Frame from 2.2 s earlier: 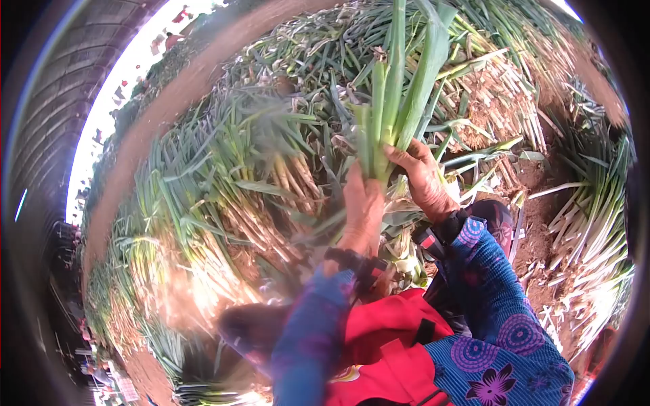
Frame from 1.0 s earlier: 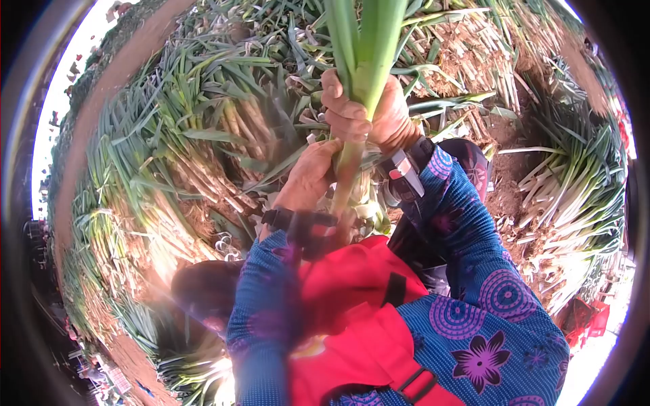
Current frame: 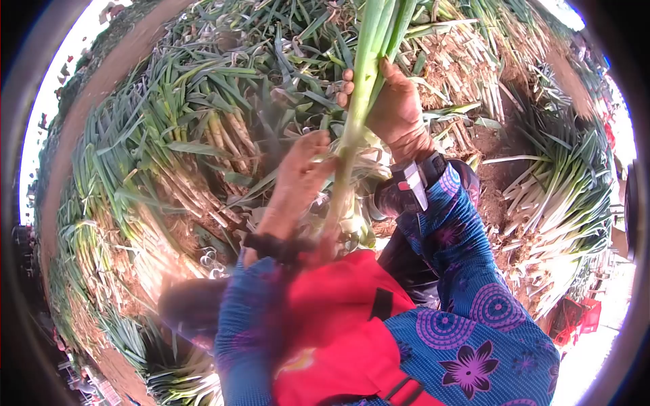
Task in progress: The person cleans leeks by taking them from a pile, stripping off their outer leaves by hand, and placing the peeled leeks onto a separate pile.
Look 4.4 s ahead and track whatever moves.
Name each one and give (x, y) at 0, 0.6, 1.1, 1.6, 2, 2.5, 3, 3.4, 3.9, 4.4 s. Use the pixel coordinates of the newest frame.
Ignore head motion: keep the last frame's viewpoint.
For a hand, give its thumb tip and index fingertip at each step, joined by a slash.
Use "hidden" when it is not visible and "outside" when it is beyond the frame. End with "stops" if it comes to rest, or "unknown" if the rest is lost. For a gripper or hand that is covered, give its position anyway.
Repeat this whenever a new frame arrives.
long leek with trimmed green leaves: (355, 122) (354, 129) (370, 132) (400, 137) (373, 113) (354, 87) (354, 106) (354, 114) (365, 120) (390, 117)
left hand: (327, 157)/(321, 137) (344, 169)/(338, 159) (225, 200)/(224, 197) (130, 263)/(130, 260) (299, 165)/(285, 135) (326, 150)/(319, 138) (341, 165)/(329, 156) (340, 169)/(326, 165) (201, 205)/(200, 205) (185, 213)/(186, 206)
right hand: (393, 57)/(360, 56) (386, 64)/(361, 65) (416, 67)/(400, 67) (464, 83)/(461, 77) (439, 70)/(420, 65) (422, 36)/(392, 28) (410, 34)/(362, 25) (406, 35)/(364, 31) (443, 46)/(409, 37) (465, 44)/(427, 25)

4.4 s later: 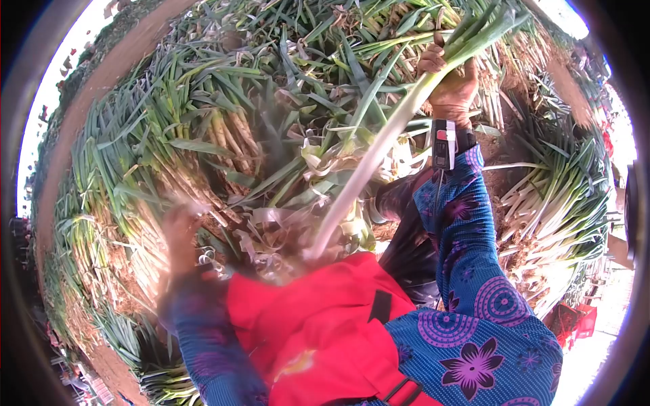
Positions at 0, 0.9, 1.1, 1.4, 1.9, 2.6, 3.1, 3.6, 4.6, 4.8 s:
long leek with trimmed green leaves: (398, 122) (389, 123) (396, 126) (401, 131) (367, 161) (380, 131) (375, 125) (414, 98) (300, 97) (267, 133)
left hand: (189, 209)/(189, 203) (347, 183)/(344, 176) (342, 184)/(344, 183) (320, 182)/(330, 180) (254, 201)/(261, 201) (188, 216)/(196, 212) (251, 193)/(267, 184) (207, 215)/(209, 212) (286, 156)/(286, 151) (291, 167)/(288, 165)
right hand: (472, 54)/(438, 35) (455, 48)/(405, 29) (447, 43)/(411, 31) (449, 40)/(427, 33) (452, 47)/(438, 38) (497, 76)/(483, 68) (492, 81)/(479, 76) (500, 95)/(482, 87) (350, 48)/(320, 55) (319, 78)/(303, 82)

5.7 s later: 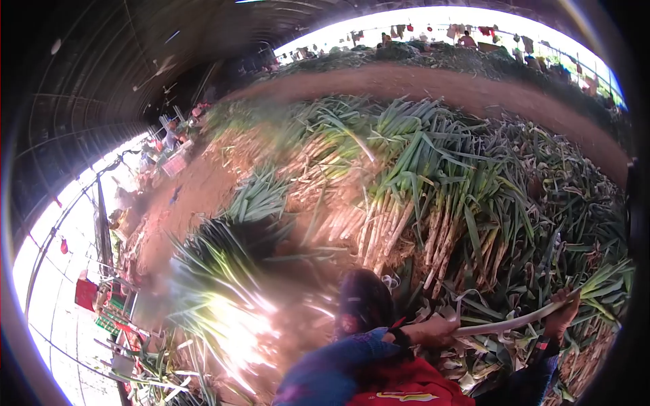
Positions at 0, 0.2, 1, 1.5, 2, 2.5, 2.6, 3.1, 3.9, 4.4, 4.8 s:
long leek with trimmed green leaves: (518, 322) (506, 319) (206, 257) (234, 280) hidden hidden hidden hidden hidden hidden hidden
leek with broad leaves and brown skin: hidden hidden hidden hidden (453, 227) (453, 227) (453, 227) (453, 227) (463, 218) (473, 265) (524, 283)
left hand: (454, 342)/(457, 333) (443, 349)/(449, 339) (275, 304)/(282, 310) (279, 302)/(274, 300) (405, 215)/(405, 210) (431, 208)/(430, 206) (429, 208)/(428, 206) (433, 213)/(435, 211) (437, 212)/(438, 211) (443, 222)/(444, 220) (461, 230)/(462, 232)
right hand: (579, 288)/(572, 284) (572, 275)/(563, 268) (292, 255)/(289, 248) (453, 274)/(446, 274) (475, 311)/(468, 310) (466, 278)/(460, 279) (458, 268)/(452, 269) (450, 240)/(451, 239) (460, 228)/(457, 229) (476, 290)/(474, 282) (528, 296)/(519, 299)

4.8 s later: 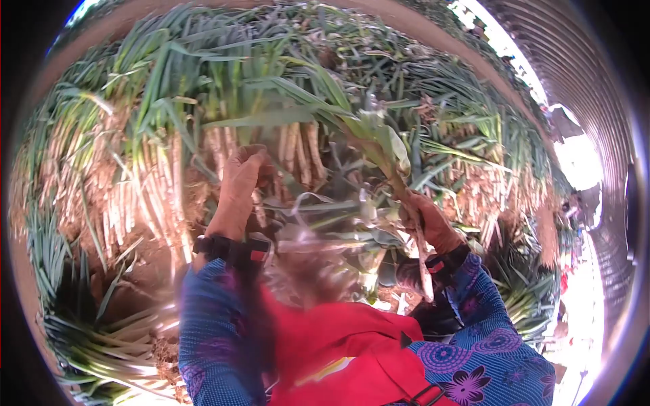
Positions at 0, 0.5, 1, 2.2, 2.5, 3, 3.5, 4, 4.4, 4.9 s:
leek with broad leaves and brown skin: (394, 181) (360, 190) (351, 181) (294, 153) (337, 173) (344, 191) (346, 199) (342, 203) (335, 206) (341, 202)
left hand: (266, 150)/(268, 150) (344, 154)/(346, 151) (349, 156)/(346, 149) (259, 128)/(253, 132) (327, 154)/(325, 153) (349, 185)/(339, 178) (352, 193)/(348, 189) (340, 194)/(332, 187) stops
right hand: (408, 195)/(395, 201) (380, 217)/(363, 222) (357, 184)/(354, 173) (482, 227)/(484, 225) (427, 214)/(428, 220) (350, 135)/(355, 125) (343, 168)/(337, 159) (336, 186)/(331, 172) (432, 121)/(427, 119) (348, 194)/(352, 182)

